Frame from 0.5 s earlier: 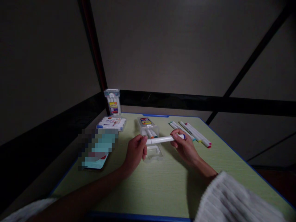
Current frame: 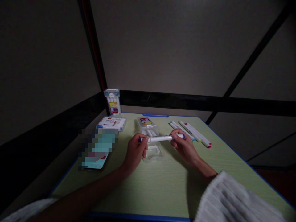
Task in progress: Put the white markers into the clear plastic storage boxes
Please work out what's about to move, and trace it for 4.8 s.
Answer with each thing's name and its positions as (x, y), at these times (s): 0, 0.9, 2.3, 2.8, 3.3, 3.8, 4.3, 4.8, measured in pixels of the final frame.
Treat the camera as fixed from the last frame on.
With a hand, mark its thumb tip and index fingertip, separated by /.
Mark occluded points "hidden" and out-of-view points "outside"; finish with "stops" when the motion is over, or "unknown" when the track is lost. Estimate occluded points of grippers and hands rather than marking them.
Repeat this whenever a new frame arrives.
left hand: (148, 137)/(146, 142) (147, 136)/(149, 139) (148, 139)/(146, 137) (147, 137)/(144, 147) (149, 137)/(146, 144) (148, 138)/(146, 139) (150, 139)/(147, 142) (150, 138)/(146, 148)

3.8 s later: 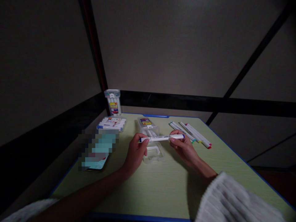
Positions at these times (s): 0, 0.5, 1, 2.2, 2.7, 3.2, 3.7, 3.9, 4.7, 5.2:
left hand: (148, 139)/(146, 140) (150, 139)/(147, 143) (150, 139)/(146, 148) (150, 140)/(147, 150) (147, 136)/(145, 147) (146, 137)/(146, 143) (147, 138)/(147, 142) (148, 137)/(148, 141) (146, 137)/(145, 139) (145, 137)/(144, 138)
right hand: (170, 139)/(172, 137) (170, 138)/(172, 138) (170, 137)/(172, 137) (170, 139)/(171, 138) (177, 131)/(173, 136) (176, 131)/(174, 137) (176, 133)/(177, 137) (177, 135)/(177, 135) (176, 132)/(175, 134) (180, 129)/(174, 132)

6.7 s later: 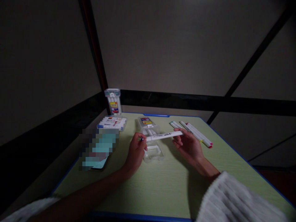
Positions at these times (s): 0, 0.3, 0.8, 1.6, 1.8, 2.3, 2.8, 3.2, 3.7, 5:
left hand: (146, 139)/(144, 139) (146, 140)/(144, 139) (145, 135)/(146, 140) (147, 137)/(146, 142) (147, 137)/(146, 140) (147, 137)/(146, 141) (147, 136)/(148, 143) (147, 136)/(148, 143) (147, 136)/(148, 142) (153, 142)/(150, 143)

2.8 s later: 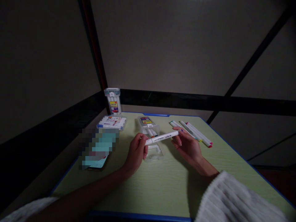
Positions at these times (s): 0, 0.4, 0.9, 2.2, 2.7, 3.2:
left hand: (147, 135)/(147, 143) (147, 135)/(147, 142) (147, 135)/(148, 142) (153, 142)/(150, 142) (155, 145)/(150, 141) (155, 145)/(151, 141)

